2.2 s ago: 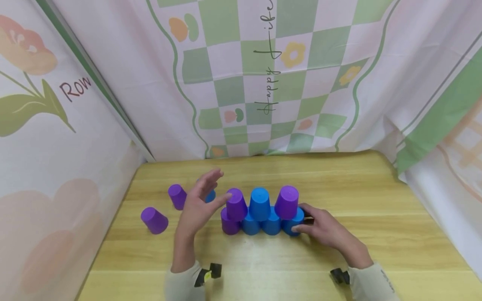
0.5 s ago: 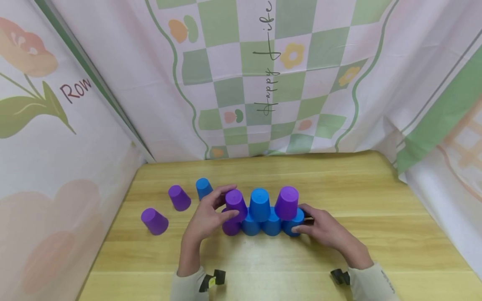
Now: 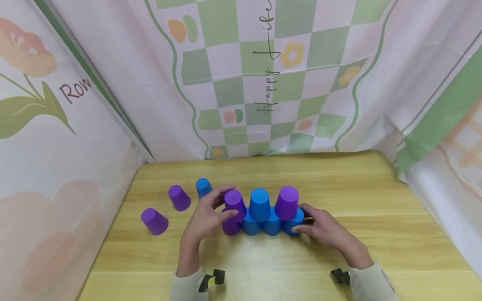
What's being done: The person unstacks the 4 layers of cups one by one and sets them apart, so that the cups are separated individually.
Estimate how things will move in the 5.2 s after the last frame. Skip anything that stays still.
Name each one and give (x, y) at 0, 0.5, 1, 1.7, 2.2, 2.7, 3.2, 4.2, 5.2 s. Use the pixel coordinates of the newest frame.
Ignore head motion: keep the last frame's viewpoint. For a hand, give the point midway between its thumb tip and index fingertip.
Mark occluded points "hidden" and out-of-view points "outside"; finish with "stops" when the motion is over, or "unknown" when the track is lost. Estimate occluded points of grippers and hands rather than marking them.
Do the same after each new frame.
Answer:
purple plastic cup: (234, 205) (228, 203) (222, 202) (207, 203) (197, 205) (188, 209) (186, 215) stops
left hand: (246, 198) (239, 197) (233, 196) (216, 196) (207, 199) (200, 203) (196, 209) stops

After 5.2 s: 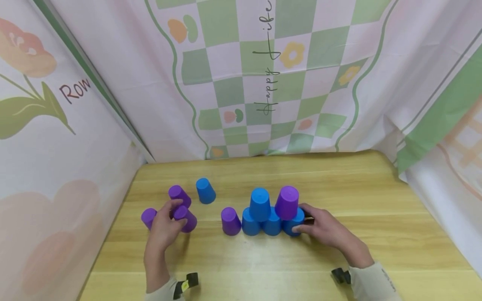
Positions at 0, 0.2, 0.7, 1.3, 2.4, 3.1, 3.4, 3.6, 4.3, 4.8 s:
left hand: (193, 211) (191, 209) (182, 193) (197, 186) (234, 187) (262, 190) (270, 193) (272, 195) stops

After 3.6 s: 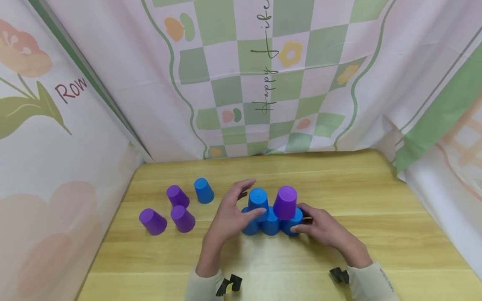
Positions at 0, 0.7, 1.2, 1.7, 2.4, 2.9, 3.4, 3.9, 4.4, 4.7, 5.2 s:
blue plastic cup: (258, 204) (258, 204) (258, 204) (258, 205) (248, 199) (233, 193) (218, 189) (206, 188) (205, 191) (205, 191) (207, 196)
left hand: (270, 195) (272, 195) (272, 196) (272, 197) (260, 192) (245, 186) (229, 183) (219, 182) (218, 185) (218, 187) (219, 189)

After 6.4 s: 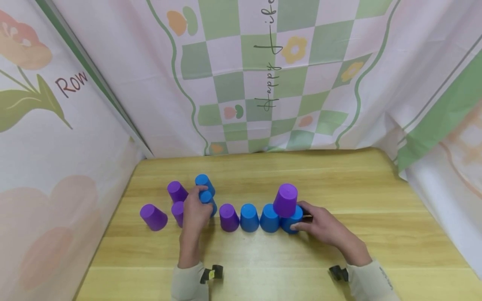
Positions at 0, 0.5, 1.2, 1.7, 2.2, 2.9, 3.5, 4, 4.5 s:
left hand: (218, 197) (217, 198) (218, 182) (241, 175) (268, 176) (292, 179) (301, 185) (303, 188) (302, 191)

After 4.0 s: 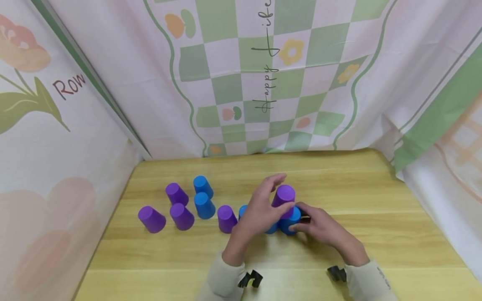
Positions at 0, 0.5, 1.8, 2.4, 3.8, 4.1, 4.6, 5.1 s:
purple plastic cup: (284, 201) (283, 201) (272, 199) (259, 199) (233, 202) (226, 202) (214, 203) (198, 206)
left hand: (300, 189) (300, 192) (288, 191) (274, 190) (246, 193) (238, 193) (224, 194) (206, 197)

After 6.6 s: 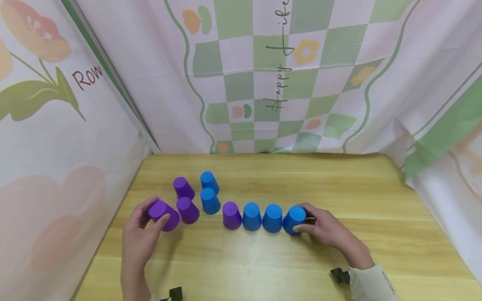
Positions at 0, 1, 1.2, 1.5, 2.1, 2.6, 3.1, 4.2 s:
purple plastic cup: (164, 216) (169, 224) (170, 225) (172, 226) (173, 228) (173, 230) (174, 230) (178, 232)
left hand: (173, 208) (179, 218) (180, 218) (182, 219) (183, 222) (183, 222) (182, 219) (197, 205)

